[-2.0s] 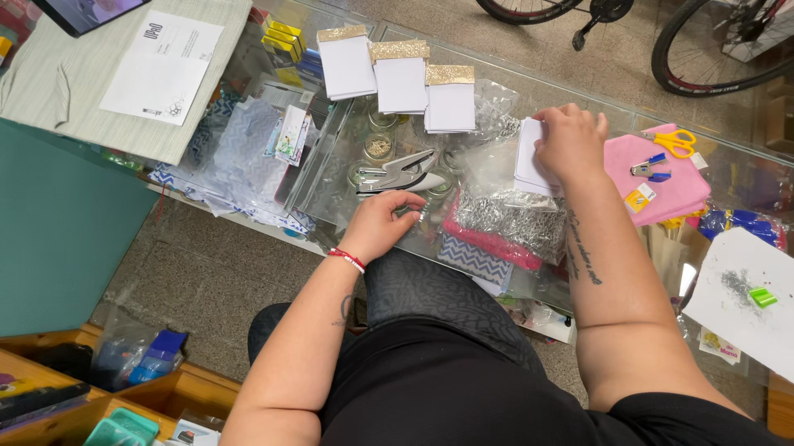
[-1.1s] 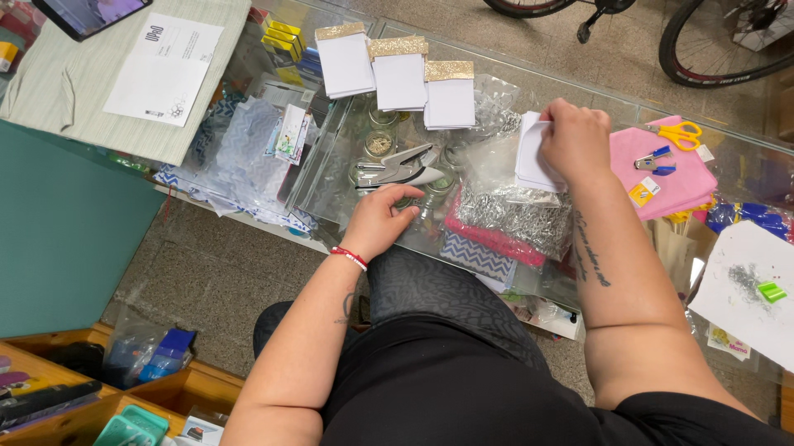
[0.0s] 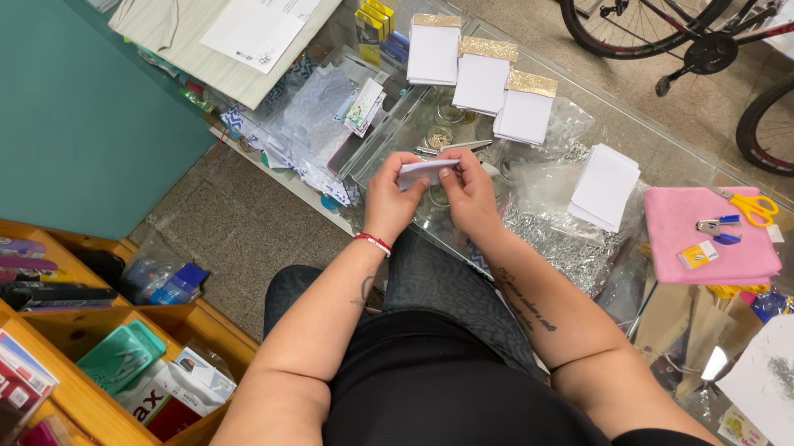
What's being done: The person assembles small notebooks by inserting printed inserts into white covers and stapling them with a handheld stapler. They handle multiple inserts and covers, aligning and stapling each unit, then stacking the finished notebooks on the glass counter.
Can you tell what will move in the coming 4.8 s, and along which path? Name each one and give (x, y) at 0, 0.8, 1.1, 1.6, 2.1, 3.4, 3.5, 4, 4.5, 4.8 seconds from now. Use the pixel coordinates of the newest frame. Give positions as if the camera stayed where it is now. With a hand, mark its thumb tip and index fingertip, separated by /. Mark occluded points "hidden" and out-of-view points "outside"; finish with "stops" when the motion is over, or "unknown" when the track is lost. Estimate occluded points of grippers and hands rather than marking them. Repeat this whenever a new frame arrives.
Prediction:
small bunch of white sheets: (427, 171) (427, 176) (428, 174) (425, 177) (426, 180) (428, 194) (428, 195) (427, 198) (443, 155) (456, 152)
white header strip with green print: (365, 104) (365, 104) (369, 99) (381, 112) (426, 149) (431, 160) (431, 160) (421, 167) (407, 152) (419, 159)
left hand: (429, 182)/(424, 163) (360, 134)/(378, 117) (366, 127)/(355, 92) (363, 114)/(369, 109) (406, 140)/(422, 140) (423, 162)/(413, 166) (422, 163)/(412, 166) (417, 175)/(411, 176) (416, 151)/(412, 154) (425, 154)/(421, 154)

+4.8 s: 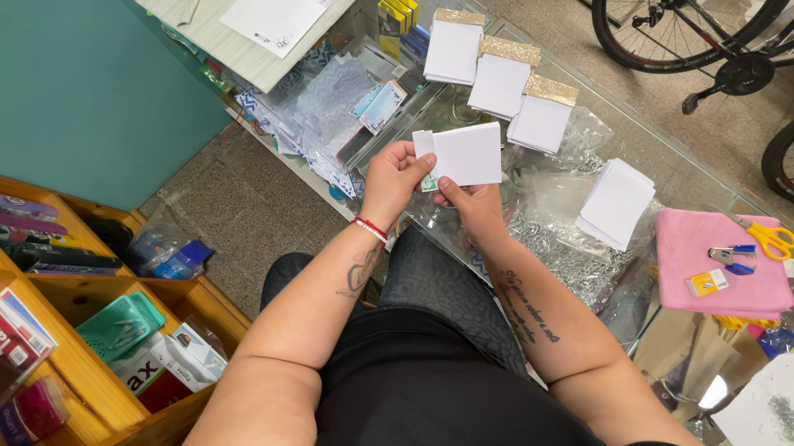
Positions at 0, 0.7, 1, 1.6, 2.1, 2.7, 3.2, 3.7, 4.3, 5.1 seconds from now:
small bunch of white sheets: (464, 155) (444, 146) (445, 146) (445, 143) (450, 141) (449, 143) (450, 143) (445, 144) (403, 114) (410, 97)
white header strip with green print: (426, 159) (429, 182) (430, 181) (438, 180) (440, 178) (437, 178) (441, 178) (438, 180) (416, 152) (429, 134)
silver and black stapler: (478, 152) (478, 152) (478, 152) (478, 152) (478, 152) (478, 152) (478, 152) (478, 152) (439, 172) (443, 168)
left hand: (432, 153)/(428, 154) (439, 186)/(434, 179) (440, 181)/(437, 171) (436, 175)/(435, 168) (431, 162)/(436, 159) (443, 185)/(434, 156) (431, 163)/(432, 157) (429, 173)/(429, 165) (401, 150)/(401, 143) (415, 136)/(411, 131)
right hand: (439, 176)/(440, 179) (456, 168)/(448, 173) (449, 172)/(452, 173) (462, 167)/(448, 175) (457, 166)/(451, 176) (456, 166)/(451, 176) (454, 164)/(450, 174) (468, 167)/(449, 172) (443, 186)/(464, 150) (439, 179)/(447, 159)

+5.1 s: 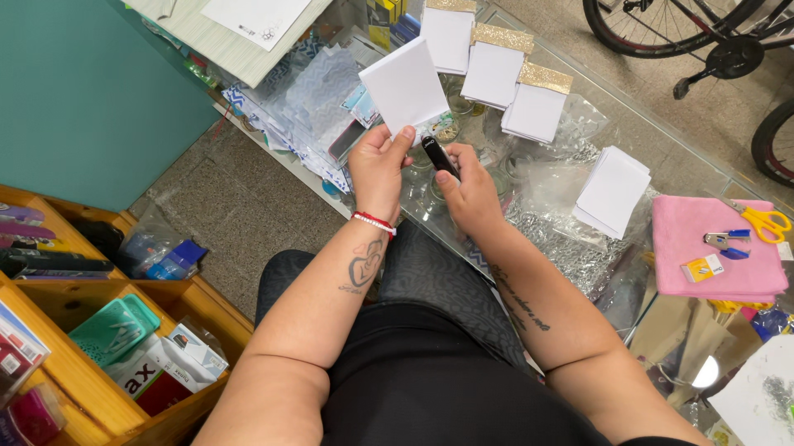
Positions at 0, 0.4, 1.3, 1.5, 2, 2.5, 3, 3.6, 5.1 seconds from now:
small bunch of white sheets: (404, 88) (415, 90) (431, 84) (428, 87) (428, 88) (402, 76) (431, 117) (459, 148) (543, 102)
white header strip with green print: (426, 126) (432, 126) (441, 128) (440, 128) (446, 129) (418, 118) (415, 153) hidden (556, 70)
silver and black stapler: (442, 161) (446, 159) (457, 150) (455, 150) (457, 160) (435, 164) (432, 177) (461, 158) (461, 158)
left hand: (411, 129)/(406, 123) (417, 130)/(412, 124) (480, 167)/(468, 146) (475, 167)/(464, 148) (427, 142)/(427, 134) (400, 129)/(397, 121) (399, 138)/(395, 116) (445, 161)/(460, 125) (469, 204)/(478, 202)
right hand: (436, 172)/(444, 152) (440, 164)/(434, 177) (456, 155)/(454, 175) (454, 156)/(453, 175) (454, 163)/(445, 184) (427, 179)/(448, 162) (423, 193)/(447, 159) (471, 156)/(474, 150) (622, 179)/(625, 161)

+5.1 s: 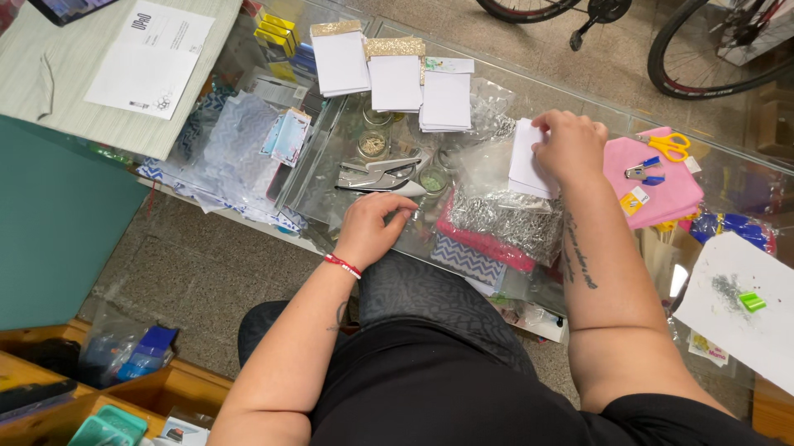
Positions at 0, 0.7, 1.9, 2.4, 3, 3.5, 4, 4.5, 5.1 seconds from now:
small bunch of white sheets: (528, 159) (531, 159) (530, 159) (529, 159) (445, 190) (371, 186) (375, 188) (372, 189) (368, 192)
light blue printed header strip: (290, 136) (290, 136) (290, 136) (290, 136) (290, 136) (290, 136) (290, 136) (291, 132) (275, 128)
left hand: (407, 213)/(415, 209) (408, 213)/(417, 209) (409, 214)/(418, 210) (409, 214)/(417, 210) (418, 216)/(415, 185) (363, 198)/(360, 183) (339, 201)/(347, 177) (289, 156)/(274, 133) (256, 144)/(257, 126)
right hand: (538, 146)/(536, 129) (533, 146)/(536, 127) (537, 148)/(537, 125) (545, 145)/(542, 131) (458, 168)/(447, 158) (385, 190)/(379, 169) (387, 186)/(382, 172) (387, 187)/(382, 175) (381, 190)/(375, 177)

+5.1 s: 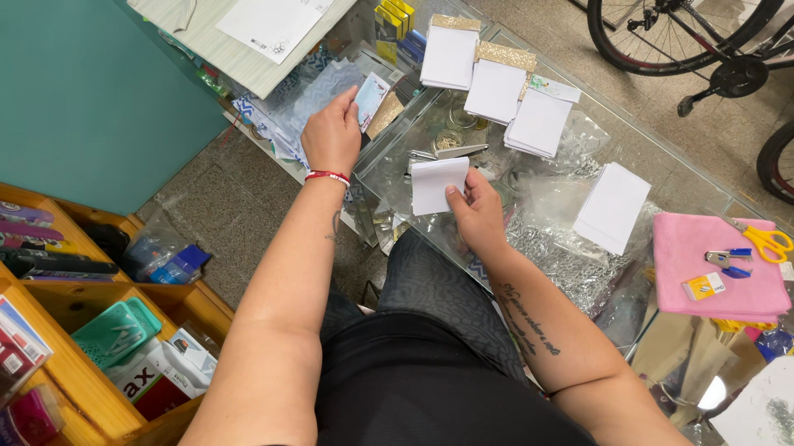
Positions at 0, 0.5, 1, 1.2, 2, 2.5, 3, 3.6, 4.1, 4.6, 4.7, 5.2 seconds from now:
small bunch of white sheets: (437, 185) (436, 185) (435, 186) (436, 186) (436, 184) (437, 186) (435, 185) (437, 195) (439, 201) (440, 200) (440, 200) (448, 179)
light blue printed header strip: (370, 99) (375, 113) (365, 111) (364, 110) (364, 105) (359, 107) (397, 117) (442, 168) (435, 172) (434, 168) (434, 168) (427, 152)
bunch of floral and gold header strips: (385, 114) (385, 114) (380, 102) (379, 102) (376, 97) (380, 113) (386, 115) stops
left hand: (351, 108)/(357, 92) (356, 131)/(367, 115) (366, 137)/(358, 113) (361, 138)/(357, 113) (348, 131)/(355, 114) (340, 117)/(339, 116) (361, 116)/(373, 110) (424, 155)/(429, 166) (431, 176)/(442, 156) (428, 179)/(433, 162) (428, 179)/(433, 162) (432, 165)/(427, 162)
right hand: (450, 187)/(449, 172) (450, 186)/(449, 172) (450, 187)/(448, 173) (449, 187)/(448, 175) (450, 187)/(449, 174) (450, 186)/(448, 174) (450, 186)/(449, 172) (448, 190)/(447, 169) (447, 193)/(447, 168) (446, 193)/(448, 168) (447, 194)/(450, 167) (455, 183)/(472, 155)

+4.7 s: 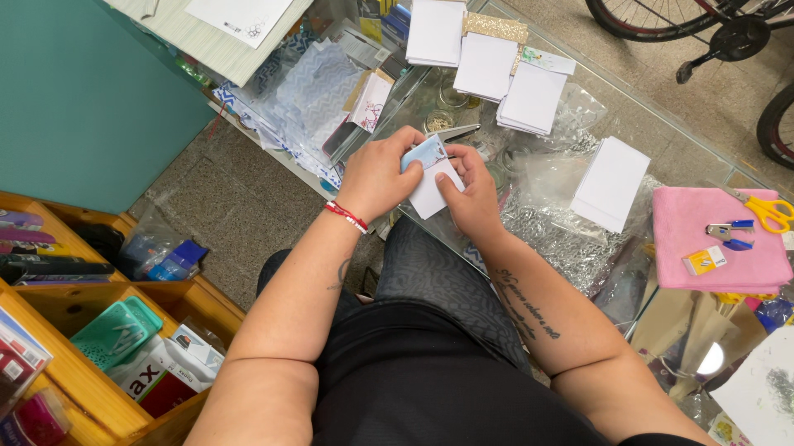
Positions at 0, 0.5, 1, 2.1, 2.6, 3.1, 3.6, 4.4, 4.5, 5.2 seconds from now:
silver and black stapler: (454, 133) (454, 133) (454, 133) (454, 133) (454, 133) (454, 133) (454, 133) (454, 133) (390, 161) (360, 169)
small bunch of white sheets: (431, 187) (438, 164) (451, 162) (436, 146) (445, 142) (446, 143) (458, 143) (382, 107) (373, 106) (364, 92)
light blue printed header strip: (423, 154) (415, 137) (420, 141) (399, 141) (407, 139) (409, 140) (418, 146) (403, 143) (394, 141) (396, 122)
left hand: (417, 166)/(421, 147) (420, 151)/(415, 148) (424, 145)/(426, 138) (410, 137)/(412, 136) (418, 139)/(422, 141) (417, 138)/(420, 141) (432, 142)/(431, 139) (399, 146)/(391, 136) (389, 141)/(381, 133) (377, 123)/(377, 120)
right hand: (437, 180)/(440, 152) (445, 169)/(462, 137) (439, 175)/(432, 181) (431, 176)/(479, 123) (443, 167)/(490, 119) (445, 168)/(488, 121) (439, 173)/(465, 144) (432, 162)/(448, 120) (422, 167)/(442, 125) (414, 174)/(419, 146)

